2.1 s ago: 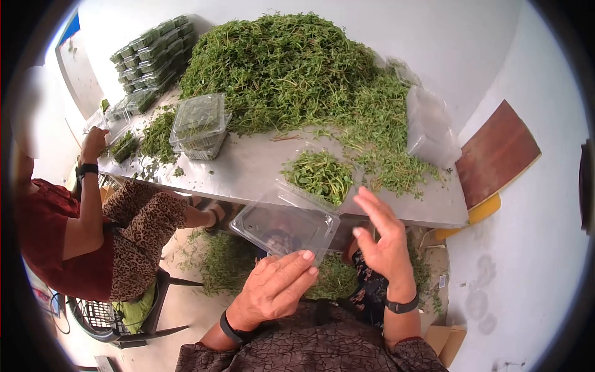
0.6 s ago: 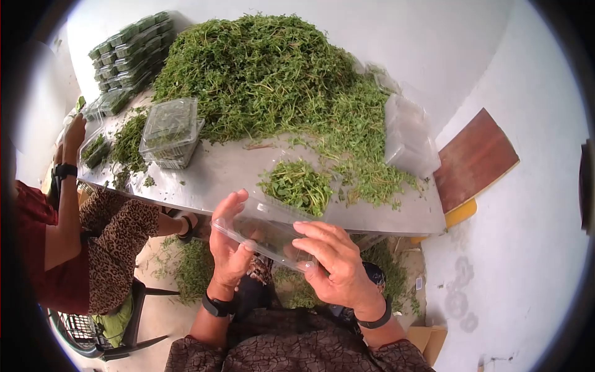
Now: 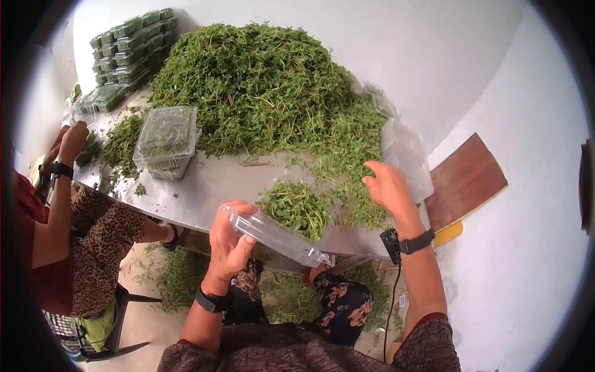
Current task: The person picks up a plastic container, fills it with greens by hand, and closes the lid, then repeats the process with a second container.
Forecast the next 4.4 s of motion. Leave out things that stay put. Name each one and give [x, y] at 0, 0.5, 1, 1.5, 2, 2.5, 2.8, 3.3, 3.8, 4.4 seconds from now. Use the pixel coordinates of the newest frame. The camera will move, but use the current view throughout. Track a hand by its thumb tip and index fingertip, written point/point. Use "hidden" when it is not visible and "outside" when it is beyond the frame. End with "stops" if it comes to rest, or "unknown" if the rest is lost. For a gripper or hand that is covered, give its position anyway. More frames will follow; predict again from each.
clear plastic clamshell container: [286, 223] [286, 224] [290, 223] [289, 223] [291, 223] [287, 226] [288, 225] [291, 221] [293, 220] [297, 214]
leafy green sprig: hidden hidden [366, 160] [345, 175] [321, 196] [293, 200] hidden hidden hidden hidden
left hand: [255, 236]/[249, 209] [258, 240]/[249, 211] [258, 240]/[249, 212] [259, 241]/[250, 212] [259, 241]/[250, 213] [260, 241]/[251, 213] [259, 241]/[250, 213] [259, 240]/[251, 213] [260, 242]/[252, 215] [267, 236]/[260, 214]
right hand: [367, 178]/[368, 165] [364, 168]/[363, 168] [373, 163]/[369, 159] [358, 167]/[351, 159] [336, 195]/[330, 191] [304, 203]/[295, 188] [295, 176]/[297, 174] [331, 187]/[307, 175] [331, 177]/[328, 172] [346, 160]/[345, 156]

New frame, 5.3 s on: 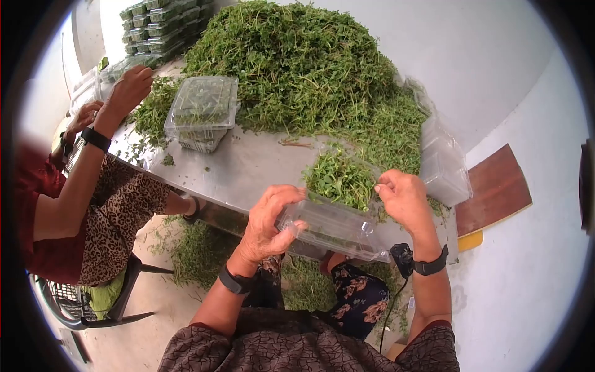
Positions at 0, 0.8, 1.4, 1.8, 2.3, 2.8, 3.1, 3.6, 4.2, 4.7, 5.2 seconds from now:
clear plastic clamshell container: [337, 205] [338, 202] [336, 191] [329, 198] stops
thin green stem: hidden hidden [379, 198] [384, 224] [354, 251] [341, 289] [348, 292] [363, 298] hidden hidden hidden
left hand: [302, 225]/[301, 197] [303, 224]/[302, 197] [301, 205]/[303, 177] [275, 200]/[283, 175] [303, 252]/[335, 236] [321, 298]/[336, 285] [328, 304]/[337, 293] [360, 293]/[375, 289] [375, 221]/[380, 209] [337, 151]/[336, 133] [264, 174]/[265, 165]
right hand: [379, 188]/[381, 182] [380, 183]/[384, 186] [394, 194]/[389, 191] [394, 229]/[387, 227] [365, 268]/[358, 266] [345, 291]/[342, 288] [340, 307]/[340, 306] [370, 306]/[375, 302] [402, 277]/[393, 275] [390, 276]/[380, 276] [399, 257]/[393, 258]

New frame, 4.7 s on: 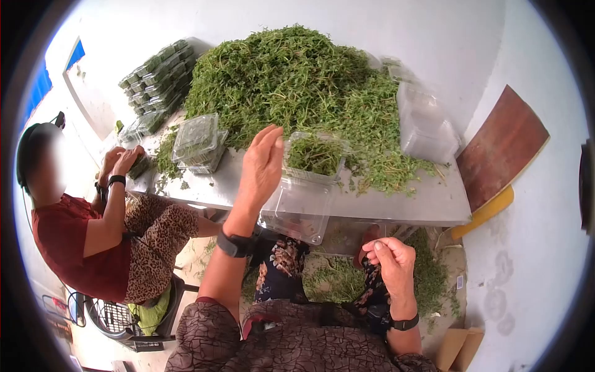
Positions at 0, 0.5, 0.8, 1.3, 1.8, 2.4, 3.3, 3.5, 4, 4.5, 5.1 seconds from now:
leafy green sprig: hidden hidden hidden hidden [383, 115] [318, 144] hidden hidden hidden hidden hidden
left hand: [280, 140]/[281, 127] [247, 176]/[247, 170] [250, 181]/[249, 172] [249, 181]/[249, 173] [249, 181]/[249, 173] [250, 181]/[250, 174] [266, 220]/[276, 202] [268, 233]/[274, 215] [259, 209]/[264, 198] [257, 184]/[269, 181] [259, 193]/[275, 188]
right hand: [377, 243]/[369, 245] [376, 220]/[371, 223] [388, 155]/[386, 150] [372, 117]/[376, 106] [385, 106]/[381, 102] [331, 132]/[334, 120] [325, 238]/[323, 230] [331, 245]/[327, 237] [355, 209]/[362, 184] [336, 171]/[333, 162] [355, 193]/[353, 170]

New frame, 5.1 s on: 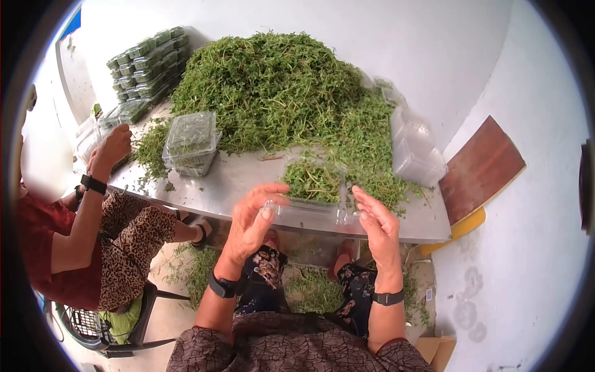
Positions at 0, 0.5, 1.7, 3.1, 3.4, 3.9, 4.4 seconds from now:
clear plastic clamshell container: [313, 195] [308, 195] [308, 193] [311, 180] [316, 176] [314, 179] [314, 181]
left hand: [273, 207]/[284, 203] [271, 213]/[283, 210] [270, 209]/[285, 211] [269, 158]/[283, 163] [281, 157]/[290, 163] [280, 161]/[288, 166] [281, 165]/[288, 170]
right hand: [362, 213]/[360, 190] [337, 185]/[331, 178] [336, 184]/[331, 177] [371, 179]/[354, 172] [355, 182]/[348, 180] [360, 175]/[353, 169] [347, 183]/[343, 177]

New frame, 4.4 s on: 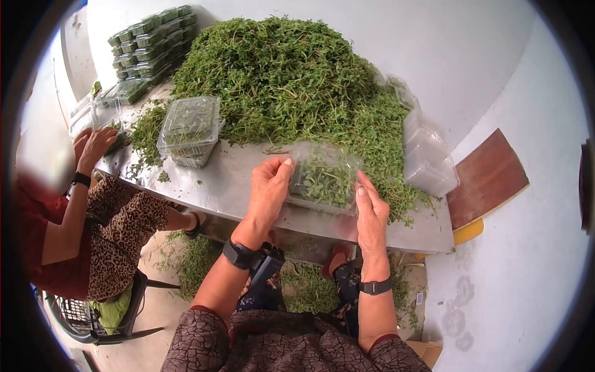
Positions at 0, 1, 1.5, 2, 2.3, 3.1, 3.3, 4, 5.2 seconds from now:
clear plastic clamshell container: [323, 181] [317, 229] [325, 268] [323, 282] [318, 288] [322, 317] [320, 318] [313, 327] [301, 331]
left hand: [289, 162]/[296, 167] [274, 216]/[275, 203] [283, 266]/[281, 255] [281, 283]/[280, 272] [273, 284]/[276, 275] [273, 347]/[270, 319] [270, 344]/[266, 320] [259, 343]/[256, 329] [270, 323]/[269, 316]
right hand: [360, 188]/[354, 181] [357, 230]/[363, 213] [371, 267]/[369, 259] [371, 285]/[374, 271] [366, 291]/[369, 276] [363, 328]/[378, 309] [360, 332]/[376, 312] [354, 339]/[371, 326] [344, 328]/[350, 323]

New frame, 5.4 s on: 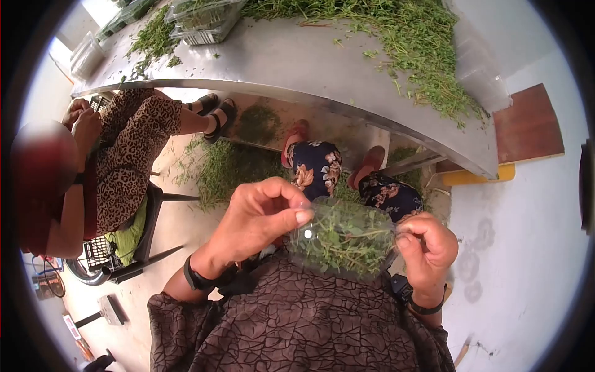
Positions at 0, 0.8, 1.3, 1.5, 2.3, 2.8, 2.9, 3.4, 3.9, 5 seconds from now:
clear plastic clamshell container: [344, 239] [364, 90] [369, 82] [369, 84] [366, 84] [368, 86] [368, 86] [366, 87] [369, 85] [375, 94]
left hand: [307, 213]/[303, 208] [311, 77]/[307, 69] [317, 70]/[318, 62] [315, 69]/[316, 62] [312, 72]/[312, 67] [313, 73]/[313, 67] [313, 73]/[313, 67] [313, 83]/[306, 74] [317, 75]/[311, 68] [329, 103]/[330, 76]
right hand: [397, 234]/[404, 231] [419, 117]/[425, 107] [417, 109]/[424, 97] [418, 107]/[424, 94] [423, 110]/[426, 103] [423, 112]/[426, 104] [420, 115]/[426, 103] [413, 109]/[426, 105] [415, 102]/[427, 101] [420, 121]/[425, 117]

